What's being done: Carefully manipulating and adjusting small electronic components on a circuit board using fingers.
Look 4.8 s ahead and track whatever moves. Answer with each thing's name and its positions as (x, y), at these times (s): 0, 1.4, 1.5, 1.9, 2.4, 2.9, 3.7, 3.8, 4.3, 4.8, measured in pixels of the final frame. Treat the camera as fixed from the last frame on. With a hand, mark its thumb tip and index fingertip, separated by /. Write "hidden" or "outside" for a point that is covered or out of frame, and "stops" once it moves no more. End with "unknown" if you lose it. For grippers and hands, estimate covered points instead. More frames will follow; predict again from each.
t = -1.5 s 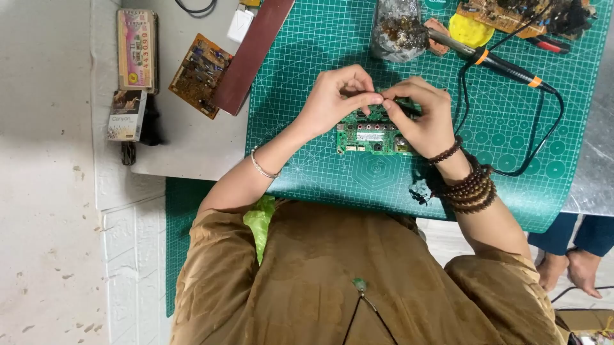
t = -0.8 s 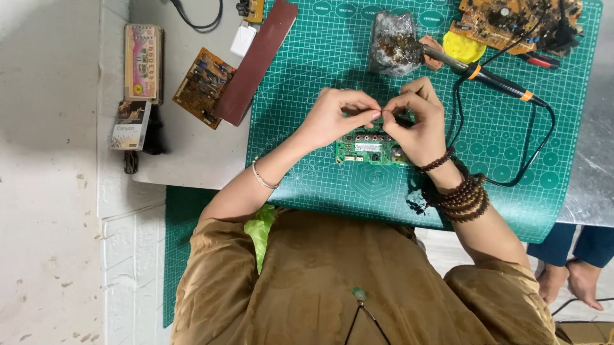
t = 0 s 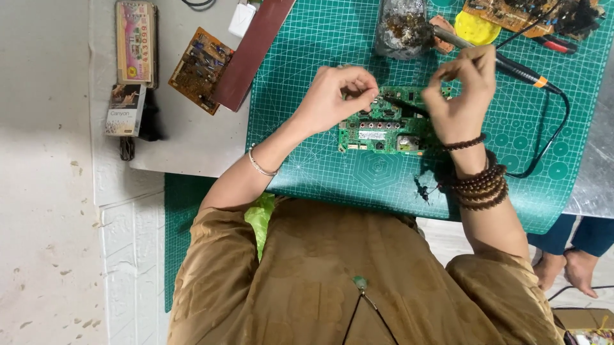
left hand: (375, 94)/(378, 94) (382, 102)/(385, 100) (380, 97)/(382, 96) (376, 88)/(378, 91) (380, 98)/(383, 96) (384, 102)/(381, 101) (384, 102)/(371, 106) (383, 102)/(372, 106) (381, 104)/(373, 105) (383, 109)/(375, 110)
right hand: (439, 79)/(440, 78) (398, 98)/(397, 97) (407, 93)/(406, 94) (429, 65)/(432, 76) (380, 98)/(384, 92) (391, 100)/(393, 102) (394, 94)/(397, 88) (386, 99)/(385, 78) (377, 105)/(378, 101) (383, 103)/(383, 106)

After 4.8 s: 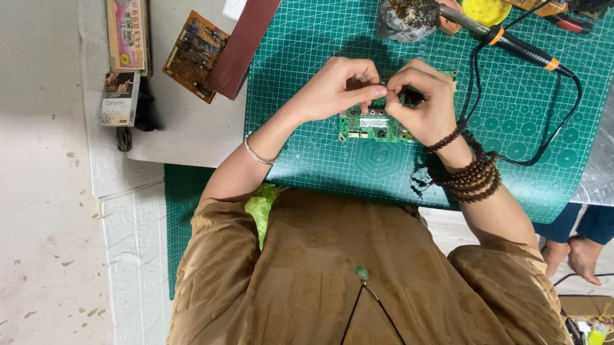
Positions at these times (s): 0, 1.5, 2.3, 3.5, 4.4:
left hand: (386, 96)/(377, 97) (383, 87)/(375, 89) (382, 81)/(381, 82) stops
right hand: (386, 90)/(385, 93) (378, 90)/(381, 86) (388, 81)/(391, 82) (386, 82)/(388, 85) (387, 81)/(390, 88)

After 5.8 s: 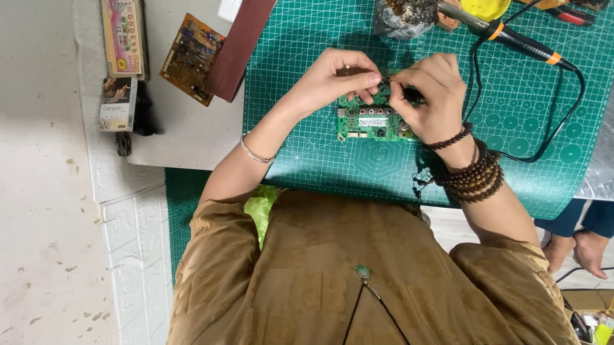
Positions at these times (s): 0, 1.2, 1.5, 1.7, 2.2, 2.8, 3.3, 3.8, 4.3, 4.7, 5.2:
right hand: (390, 79)/(393, 83) (380, 86)/(391, 95) (420, 77)/(419, 80) (447, 62)/(441, 69) (411, 75)/(406, 54) (383, 82)/(387, 84) (387, 80)/(389, 86) (395, 80)/(396, 87) (396, 81)/(399, 88) (383, 83)/(387, 83) (384, 86)/(390, 92)

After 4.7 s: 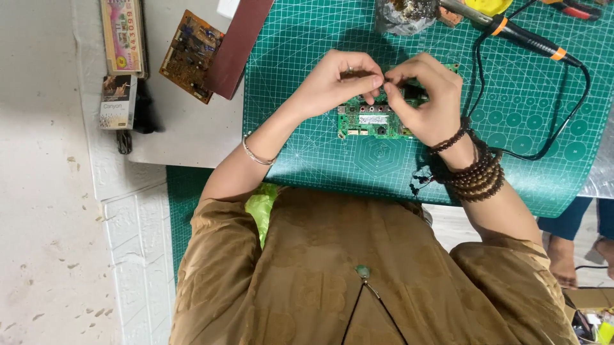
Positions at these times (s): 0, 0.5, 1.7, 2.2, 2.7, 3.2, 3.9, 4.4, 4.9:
tiny wire-wound electronic component: (384, 79) (387, 81) (374, 75) (376, 76) (384, 80) (383, 80) (378, 64) (383, 48) (373, 71)
left hand: (382, 82)/(385, 87) (387, 85)/(387, 91) (372, 80)/(370, 85) (376, 80)/(374, 86) (383, 83)/(382, 86) (383, 81)/(383, 84) (376, 69)/(382, 69) (377, 45)/(381, 50) (370, 74)/(376, 72)
right hand: (384, 80)/(388, 80) (386, 83)/(391, 89) (456, 54)/(457, 52) (398, 78)/(394, 67) (384, 81)/(386, 84) (383, 81)/(387, 85) (448, 165)/(449, 99) unknown

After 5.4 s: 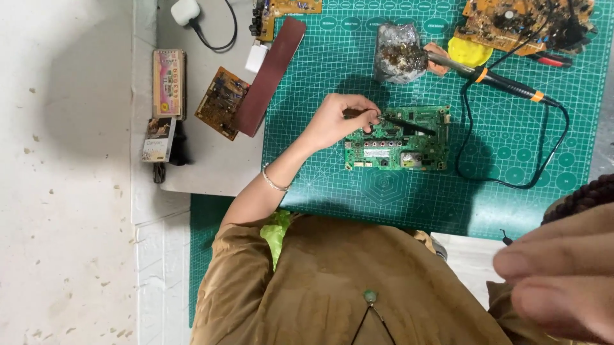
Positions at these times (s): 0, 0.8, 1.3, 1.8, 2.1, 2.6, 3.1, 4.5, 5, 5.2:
tiny wire-wound electronic component: (378, 114) (386, 113) (387, 111) (387, 112) (386, 113) (392, 114) stops
right hand: (530, 328)/(525, 301) (387, 119)/(386, 119) (394, 115)/(391, 114) (388, 116)/(390, 121) (389, 115)/(391, 113) (390, 114)/(394, 117) (391, 117)/(394, 118) (392, 115)/(401, 119) stops

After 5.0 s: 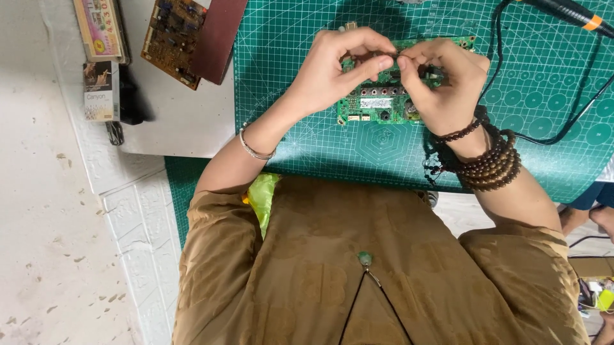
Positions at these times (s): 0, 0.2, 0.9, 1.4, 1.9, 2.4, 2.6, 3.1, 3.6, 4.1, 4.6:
left hand: (390, 64)/(395, 56) (390, 65)/(395, 57) (387, 62)/(395, 53) (389, 62)/(393, 59) (385, 55)/(392, 56) (381, 49)/(392, 44) (390, 61)/(387, 57) (388, 58)/(390, 55) (386, 58)/(394, 52) (390, 62)/(385, 54) (385, 56)/(389, 54)

